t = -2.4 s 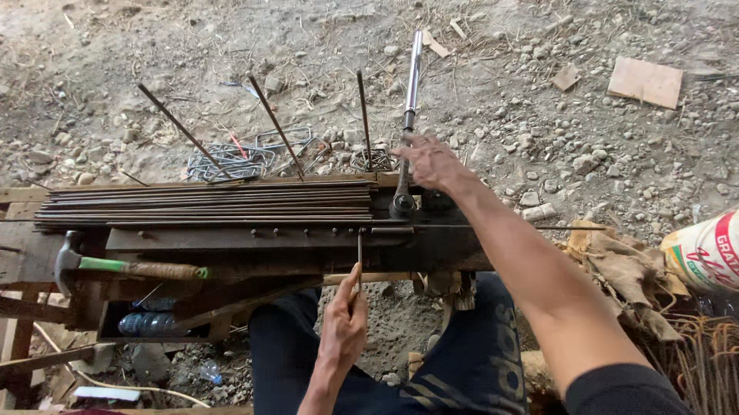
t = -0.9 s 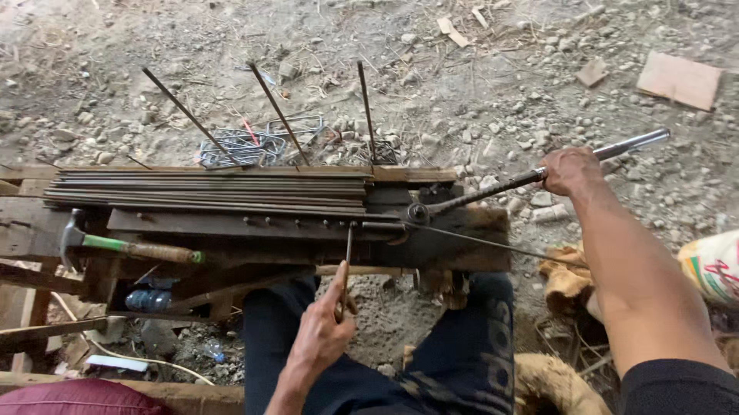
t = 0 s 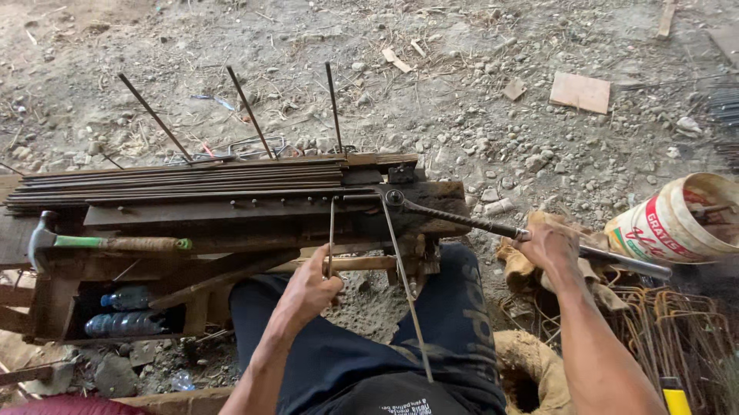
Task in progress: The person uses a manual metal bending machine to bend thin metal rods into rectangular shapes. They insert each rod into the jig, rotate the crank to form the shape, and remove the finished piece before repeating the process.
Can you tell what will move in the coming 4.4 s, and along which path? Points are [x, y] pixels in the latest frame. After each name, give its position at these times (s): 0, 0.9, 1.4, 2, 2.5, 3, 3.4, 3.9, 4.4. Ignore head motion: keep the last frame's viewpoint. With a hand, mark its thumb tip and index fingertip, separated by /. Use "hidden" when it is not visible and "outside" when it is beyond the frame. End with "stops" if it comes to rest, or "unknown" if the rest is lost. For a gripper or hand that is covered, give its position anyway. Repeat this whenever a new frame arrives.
bending lever with chrome handle: [522, 235] [520, 251] [520, 264] [518, 238] [374, 86] stops
thin bent metal rod: [385, 207] [382, 213] [382, 213] [382, 209] [376, 193] [364, 166] stops
left hand: [337, 286]/[336, 247] [336, 279]/[342, 266] [336, 280]/[339, 265] [333, 257]/[325, 232] [324, 198]/[336, 204] [309, 84]/[314, 107] [300, 81]/[317, 100] [299, 85]/[314, 94] [300, 89]/[318, 106]
right hand: [516, 243]/[527, 253] [512, 259]/[531, 270] [507, 272]/[525, 284] [498, 248]/[518, 228] [378, 221]/[392, 227] [351, 74]/[364, 99] [359, 74]/[367, 98] [354, 72]/[366, 96] [352, 78]/[362, 103]

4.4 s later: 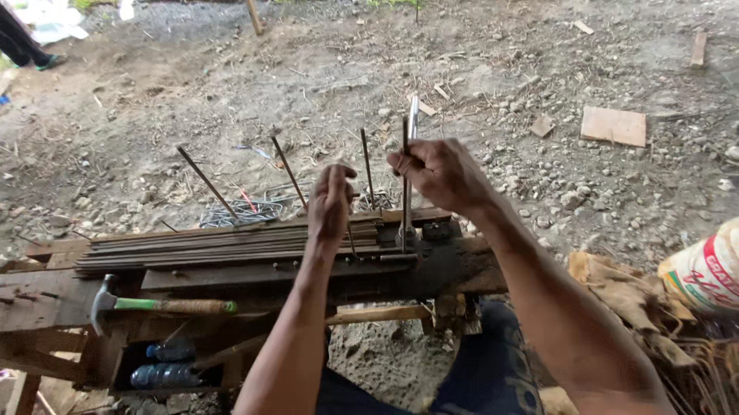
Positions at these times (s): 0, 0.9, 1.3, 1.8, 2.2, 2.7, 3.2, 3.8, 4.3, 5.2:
thin bent metal rod: [404, 236] [393, 233] [400, 244] [412, 241] [410, 238] [413, 242] [416, 250] [376, 272] [358, 301] [342, 261]
left hand: [341, 165]/[357, 176] [419, 271]/[421, 261] [392, 270]/[397, 258] [358, 196]/[364, 190] [371, 197]/[379, 204] [357, 196]/[376, 203] [354, 225]/[382, 231] [335, 286]/[331, 272] [322, 319]/[336, 294] [317, 308]/[330, 289]
right hand: [393, 161]/[403, 181] [431, 171]/[433, 188] [416, 190]/[421, 199] [407, 152]/[419, 171] [405, 142]/[415, 156] [401, 161]/[412, 184] [418, 207]/[424, 230] [480, 277]/[461, 278] [539, 268]/[521, 270] [485, 318]/[469, 339]

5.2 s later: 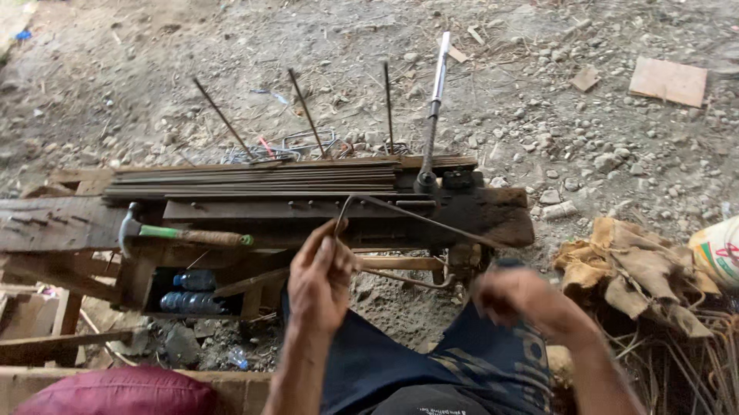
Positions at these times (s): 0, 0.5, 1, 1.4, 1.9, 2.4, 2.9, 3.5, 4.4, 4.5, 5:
bending lever with chrome handle: [435, 107] [435, 107] [435, 107] [435, 107] [435, 107] [437, 111] [467, 118] [560, 189] [560, 188] [562, 184] [577, 215]
thin bent metal rod: [360, 198] [377, 186] [443, 213] [428, 220] [427, 204] [442, 222] [438, 213] [433, 195] [438, 239] [439, 241] [442, 245]
left hand: [333, 242]/[346, 225] [359, 169]/[372, 153] [351, 255]/[358, 251] [341, 228]/[344, 232] [339, 210]/[352, 208] [341, 232]/[356, 227] [341, 227]/[352, 228] [354, 202]/[359, 205] [388, 222]/[388, 230] [392, 250]/[384, 242] [390, 253]/[381, 257]
right hand: [501, 269]/[482, 288] [439, 185]/[433, 178] [442, 224]/[437, 227] [443, 215]/[429, 232] [440, 160]/[439, 161] [447, 146]/[419, 151] [460, 158]/[448, 155] [550, 199]/[548, 197] [549, 192]/[551, 193] [550, 191]/[550, 194] [556, 224]/[575, 233]

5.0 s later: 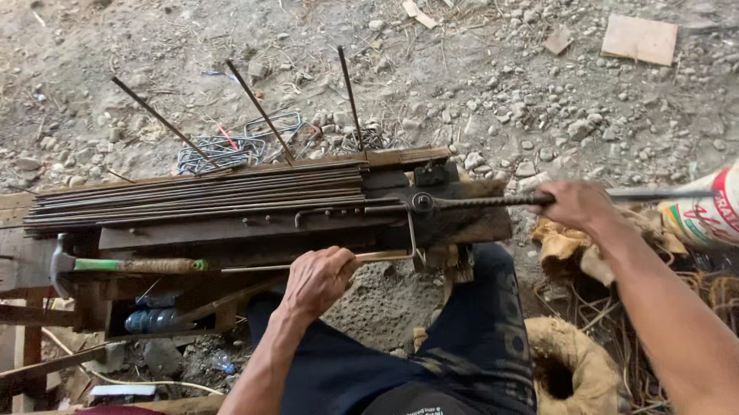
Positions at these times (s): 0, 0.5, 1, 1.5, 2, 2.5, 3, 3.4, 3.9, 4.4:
bending lever with chrome handle: [552, 198] [570, 263] [572, 275] [576, 280] [577, 244] [571, 272] [571, 283] [572, 255] [572, 261] [570, 209]
thin bent metal rod: [413, 248] [409, 248] [410, 246] [410, 246] [413, 247] [409, 245] [408, 244] [410, 245] [413, 246] [398, 216]
left hand: [359, 263]/[350, 267] [353, 261]/[348, 265] [354, 258]/[347, 262] [353, 259]/[346, 264] [352, 265]/[344, 263] [347, 260]/[342, 262] [346, 258]/[339, 261] [341, 268]/[337, 253] [323, 274]/[321, 262] [306, 234]/[306, 233]
right hand: [532, 208]/[551, 216] [576, 270]/[603, 288] [574, 277]/[604, 300] [578, 284]/[602, 301] [574, 248]/[606, 259] [574, 281]/[603, 290] [576, 293]/[596, 298] [580, 260]/[599, 271] [584, 253]/[602, 281] [559, 220]/[571, 197]

